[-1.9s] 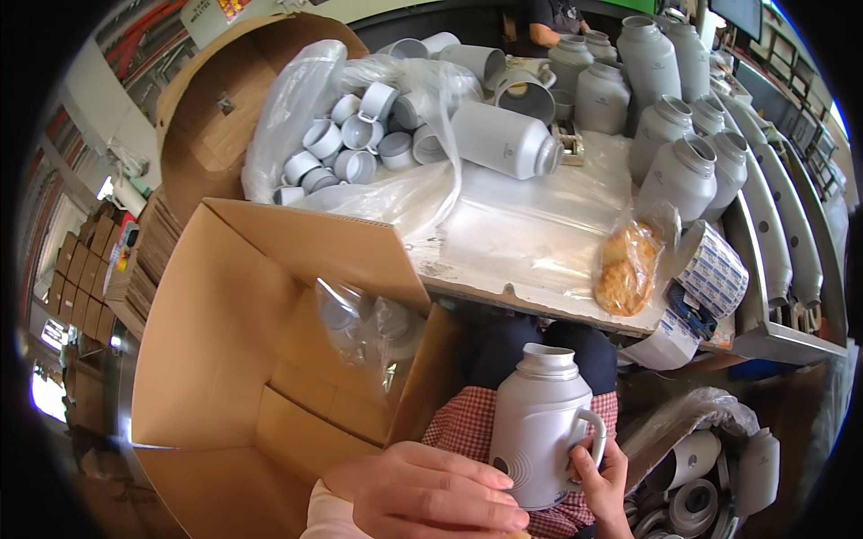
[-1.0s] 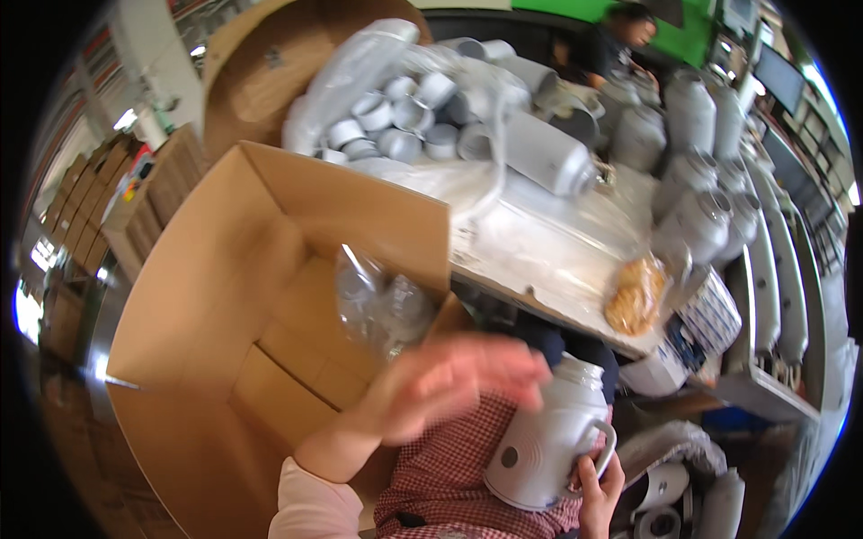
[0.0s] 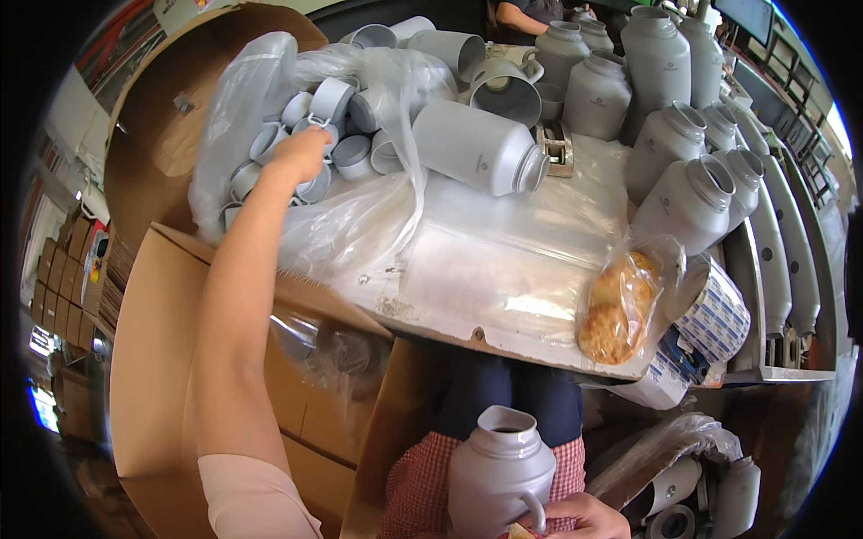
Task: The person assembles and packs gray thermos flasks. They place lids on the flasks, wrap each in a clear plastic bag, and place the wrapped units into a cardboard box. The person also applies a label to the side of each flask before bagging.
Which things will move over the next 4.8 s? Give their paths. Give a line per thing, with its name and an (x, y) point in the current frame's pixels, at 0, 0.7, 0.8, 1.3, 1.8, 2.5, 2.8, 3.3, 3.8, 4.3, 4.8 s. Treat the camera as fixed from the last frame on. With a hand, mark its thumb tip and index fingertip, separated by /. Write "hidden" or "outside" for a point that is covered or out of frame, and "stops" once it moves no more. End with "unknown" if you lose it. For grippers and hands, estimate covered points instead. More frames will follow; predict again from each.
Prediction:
gray thermos flask: (502, 482) (505, 484) (505, 484) (505, 484) (517, 518) (505, 515) (500, 523) (500, 515) (494, 507) stops
gray cup lid with handle: (318, 139) (300, 152) (317, 180) (575, 377) (569, 430) (538, 441) (533, 451) (529, 442) (510, 433) stops
clear plastic bag: hidden hidden hidden hidden hidden hidden hidden (501, 294) (485, 278) (520, 290) (521, 463)
left hand: (318, 162)/(326, 145) (292, 167)/(293, 163) (297, 164)/(290, 164) (517, 405)/(504, 386) (519, 453)/(532, 414) (485, 426)/(518, 404) (497, 484)/(536, 429) (500, 444)/(525, 427) (439, 334)/(446, 320) (426, 293)/(433, 297) (433, 516)/(432, 521)
right hand: outside/(522, 524) (568, 502)/(555, 495) (586, 481)/(573, 478) (603, 404)/(616, 339) (612, 438)/(590, 406) (580, 460)/(568, 418) (569, 471)/(560, 429) (528, 327)/(531, 323) (507, 254)/(506, 260) (601, 252)/(577, 274) (551, 538)/(552, 523)

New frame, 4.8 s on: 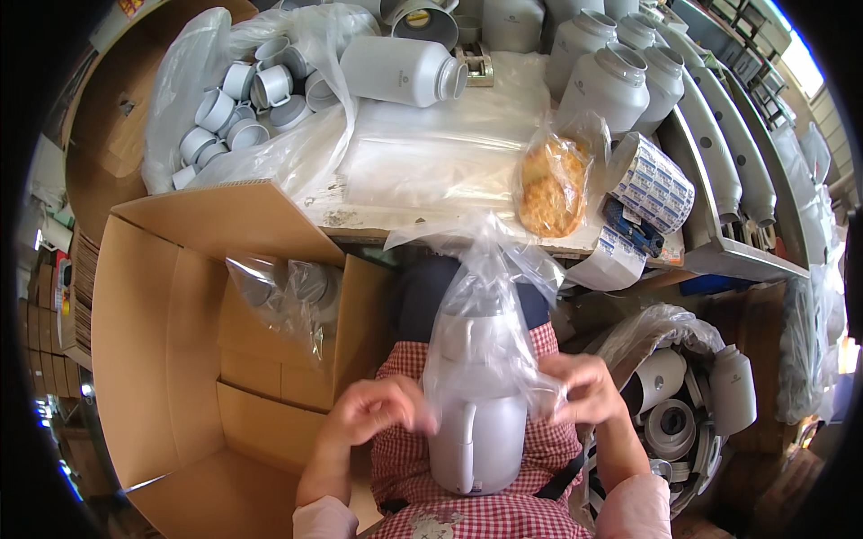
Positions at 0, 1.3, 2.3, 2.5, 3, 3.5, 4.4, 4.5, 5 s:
gray thermos flask: (477, 424) (278, 440) (309, 360) stops
gray cup lid with handle: (476, 330) (297, 359) (305, 360) stops
clear plastic bag: (479, 323) (283, 416) (310, 350) stops
gray thermos flask: (719, 172) (719, 172) (719, 172) (713, 171) (751, 189) (779, 239) (480, 376) (477, 376) (485, 381)
left hand: (411, 421)/(413, 430) (235, 418)/(235, 402) (271, 329)/(274, 334) (261, 323)/(265, 318) (293, 304)/(296, 294) (341, 330)/(351, 321) (443, 310)/(425, 343) (432, 311)/(418, 346) (574, 298)/(585, 277)
right hand: (541, 428)/(537, 411) (540, 419)/(541, 417) (716, 248)/(724, 241) (710, 211)/(737, 208) (753, 254)/(778, 233) (778, 310)/(806, 299) (602, 254)/(616, 243) (603, 256)/(615, 245) (622, 240)/(637, 213)

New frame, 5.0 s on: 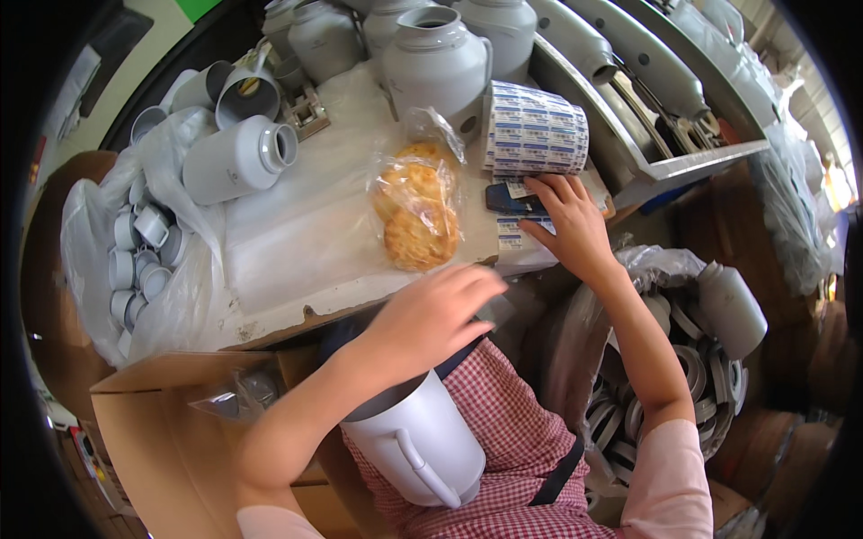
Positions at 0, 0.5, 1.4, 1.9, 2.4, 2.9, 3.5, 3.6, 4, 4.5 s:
gray thermos flask: (421, 445) (421, 445) (421, 445) (428, 439) (429, 440) (441, 444) (443, 445) (444, 445) (447, 448) (426, 500)
dark blue flat tool: (520, 198) (524, 227) (517, 183) (527, 183) stops
small blue and white label: hidden hidden hidden hidden (564, 280) (436, 428) (430, 426) (429, 425) (429, 415) (496, 492)
left hand: (482, 324)/(485, 297) (531, 324)/(526, 322) (511, 321)/(507, 306) (340, 409)/(367, 427) (340, 417)/(373, 431) (412, 440)/(398, 429) (419, 438)/(400, 434) (420, 435)/(400, 434) (404, 431)/(398, 430) (329, 502)/(300, 446)
right hand: (529, 220)/(533, 183) (531, 249)/(535, 210) (538, 203)/(535, 174) (557, 285)/(570, 278) (570, 287)/(574, 277) (450, 419)/(448, 409) (441, 425)/(442, 415) (441, 426)/(444, 416) (422, 429)/(437, 392) (579, 395)/(576, 392)

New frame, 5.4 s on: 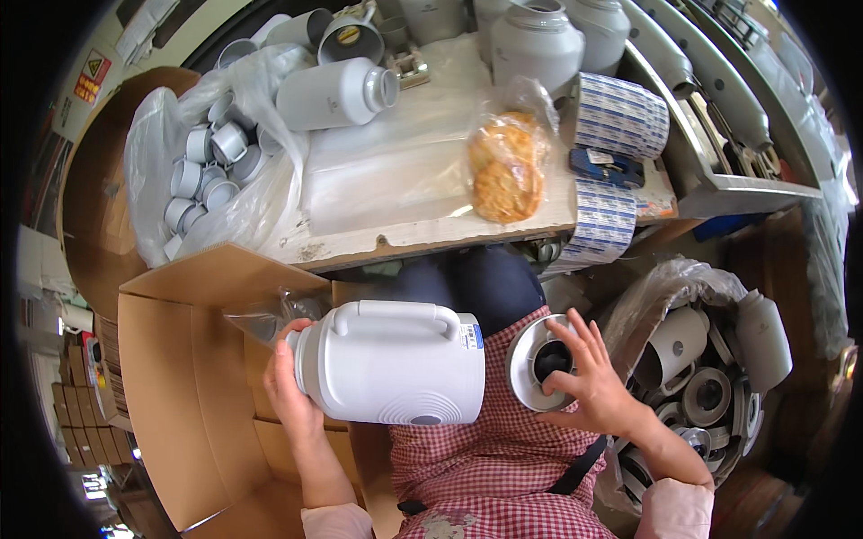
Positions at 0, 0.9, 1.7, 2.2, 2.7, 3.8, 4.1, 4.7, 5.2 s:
gray thermos flask: (391, 364) (424, 412) (427, 424) (423, 428) (419, 408) (450, 405) (472, 403) (486, 421) (475, 421)
small blue and white label: (472, 336) (539, 390) hidden hidden hidden hidden hidden hidden hidden
gray cup lid with handle: hidden hidden hidden hidden hidden (477, 267) (505, 283) (483, 328) (476, 327)
left hand: (279, 343)/(308, 326) (319, 456)/(337, 419) (442, 361)/(412, 377) (449, 347)/(425, 362) (324, 267)/(326, 262) (440, 276)/(435, 247) (457, 341)/(435, 300) (452, 371)/(448, 305) (405, 349)/(446, 286)
right hand: (547, 413)/(556, 385) (543, 351)/(500, 364) unknown

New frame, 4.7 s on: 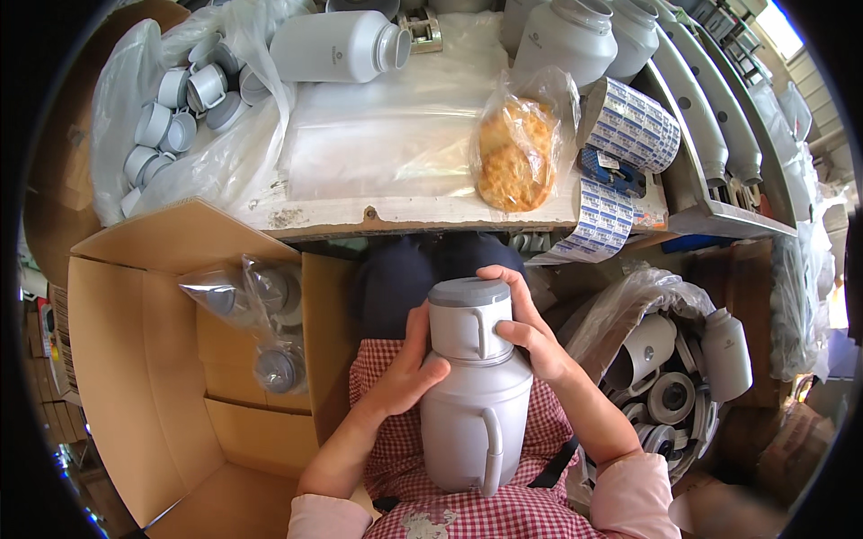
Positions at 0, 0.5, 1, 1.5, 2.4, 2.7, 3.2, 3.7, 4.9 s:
gray thermos flask: (475, 418) (467, 418) (467, 427) (460, 416) (460, 416) (460, 416) (460, 416) (310, 412) (234, 358)
gray cup lid with handle: (471, 318) (465, 317) (454, 338) (449, 319) (449, 319) (449, 319) (449, 319) (415, 402) hidden
clear plastic bag: hidden hidden (365, 146) (359, 157) (400, 183) (431, 295) (446, 370) (305, 423) (235, 352)
left hand: (448, 365)/(436, 291) (412, 344)/(445, 272) (405, 340)/(422, 310) (362, 241)/(364, 226) (301, 233)/(319, 266) (370, 373)/(375, 391) (410, 470)/(410, 465) (269, 460)/(271, 444) (255, 352)/(258, 334)
right hand: (497, 322)/(484, 268) (478, 314)/(476, 276) (462, 333)/(452, 303) (382, 155)/(393, 154) (489, 148)/(472, 151) (504, 358)/(509, 356) (522, 480)/(531, 473) (560, 431)/(557, 438) (705, 171)/(734, 165)

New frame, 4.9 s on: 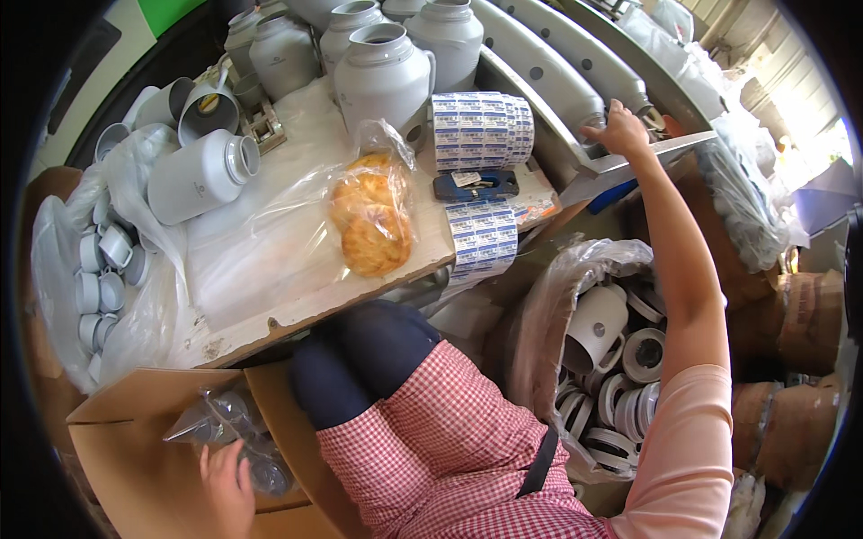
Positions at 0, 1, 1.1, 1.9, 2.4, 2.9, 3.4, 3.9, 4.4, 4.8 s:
gray thermos flask: (564, 92) (663, 138) (668, 172) (396, 443) (398, 439) (395, 459) (390, 459) (411, 458) (376, 490) (381, 469)
small blue and white label: hidden hidden hidden hidden (521, 271) (395, 429) (387, 425) (436, 452) (485, 474) (481, 461)
left hand: (241, 466)/(237, 450) (299, 450)/(299, 439) (301, 452)/(301, 439) (299, 403)/(322, 435) (323, 427)/(342, 432) (370, 438)/(358, 433) (379, 435)/(361, 435) (354, 434)/(349, 425) (314, 537)/(319, 471) (340, 464)/(328, 424)
right hand: (587, 128)/(615, 106) (693, 202)/(712, 167) (689, 227)/(714, 192) (515, 266)/(524, 255) (532, 279)/(532, 272) (406, 420)/(404, 412) (397, 420)/(399, 412) (372, 431)/(382, 403) (566, 371)/(567, 367) (638, 359)/(655, 338)

